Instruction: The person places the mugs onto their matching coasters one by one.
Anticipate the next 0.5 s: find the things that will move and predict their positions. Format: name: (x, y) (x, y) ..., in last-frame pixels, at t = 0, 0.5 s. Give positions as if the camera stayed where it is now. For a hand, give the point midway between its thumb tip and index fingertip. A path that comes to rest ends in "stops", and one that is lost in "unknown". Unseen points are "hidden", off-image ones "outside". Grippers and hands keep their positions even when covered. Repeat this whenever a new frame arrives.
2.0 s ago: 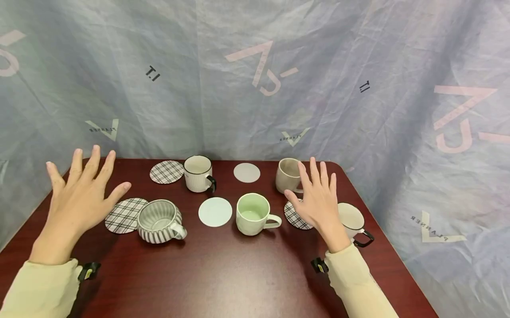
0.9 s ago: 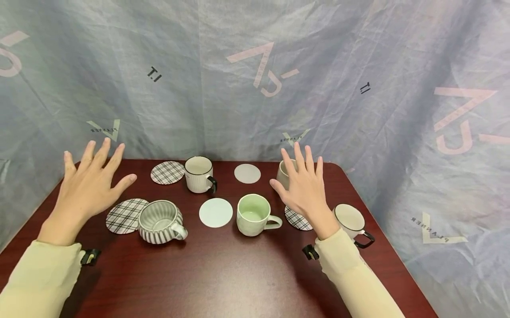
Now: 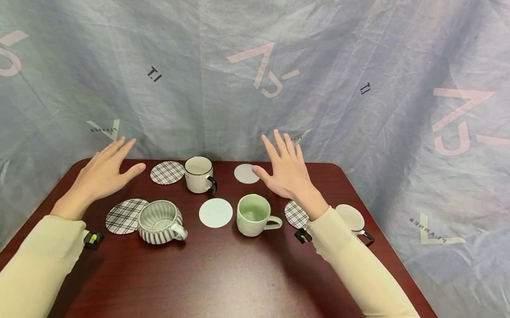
right hand: (258, 151) (246, 146)

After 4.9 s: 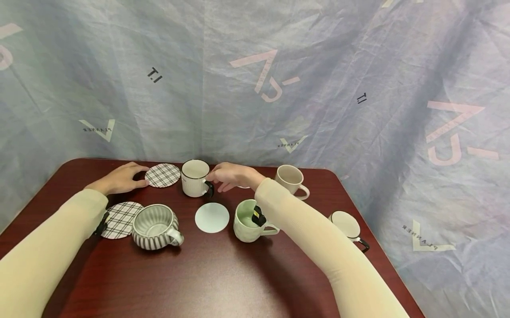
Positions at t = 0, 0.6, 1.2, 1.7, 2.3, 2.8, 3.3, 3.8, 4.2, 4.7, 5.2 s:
white mug with black rim and handle: (196, 178) (196, 178) (196, 178) (196, 178) (196, 178) (196, 178) (196, 178) (195, 177) (193, 175) (188, 171) (182, 165)
right hand: (208, 178) (206, 180) (206, 183) (208, 189) (207, 189) (207, 188) (207, 189) (207, 186) (204, 183) (199, 179) (191, 174)

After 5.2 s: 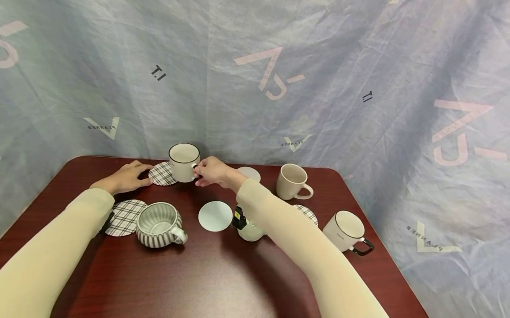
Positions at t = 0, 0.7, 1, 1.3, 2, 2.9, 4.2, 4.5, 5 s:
white mug with black rim and handle: (185, 163) (180, 161) (177, 162) (172, 162) (167, 161) stops
right hand: (194, 172) (188, 170) (186, 170) (181, 170) (175, 169) (173, 169) (175, 168) (177, 166) (182, 162)

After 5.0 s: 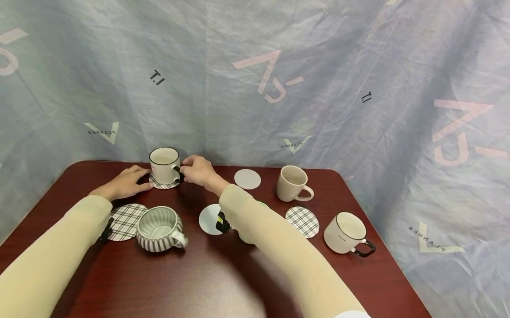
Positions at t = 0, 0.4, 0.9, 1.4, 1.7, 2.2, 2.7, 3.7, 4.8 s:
left hand: (152, 177) (148, 176) (136, 176) (129, 180) (124, 184) (118, 193) (113, 201) (112, 210) (111, 216)
right hand: (182, 165) (185, 163) (190, 166) (196, 176) (197, 182) (199, 193) (195, 205) (190, 211) (186, 215)

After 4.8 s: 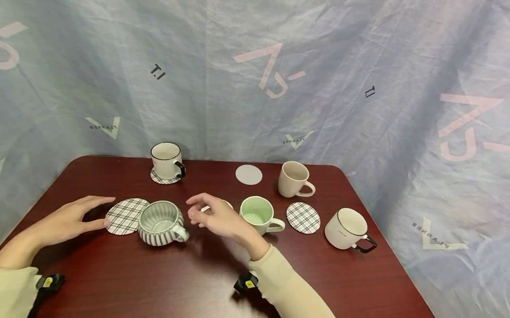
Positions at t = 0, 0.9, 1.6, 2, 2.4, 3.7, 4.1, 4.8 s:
right hand: (187, 210) (185, 214) (184, 219) (183, 223) (182, 228) (178, 235) stops

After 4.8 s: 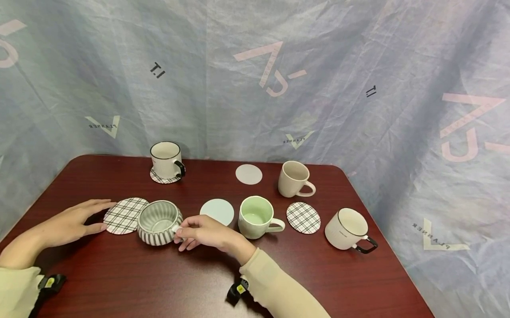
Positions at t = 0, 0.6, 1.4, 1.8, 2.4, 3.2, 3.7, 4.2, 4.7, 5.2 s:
wide gray and white ribbed mug: (159, 223) (159, 223) (159, 223) (159, 223) (159, 222) (158, 222) (157, 220) (157, 218) (152, 212) (147, 209)
right hand: (175, 237) (175, 237) (176, 237) (176, 237) (176, 237) (175, 235) (174, 233) (175, 231) (170, 225) (164, 221)

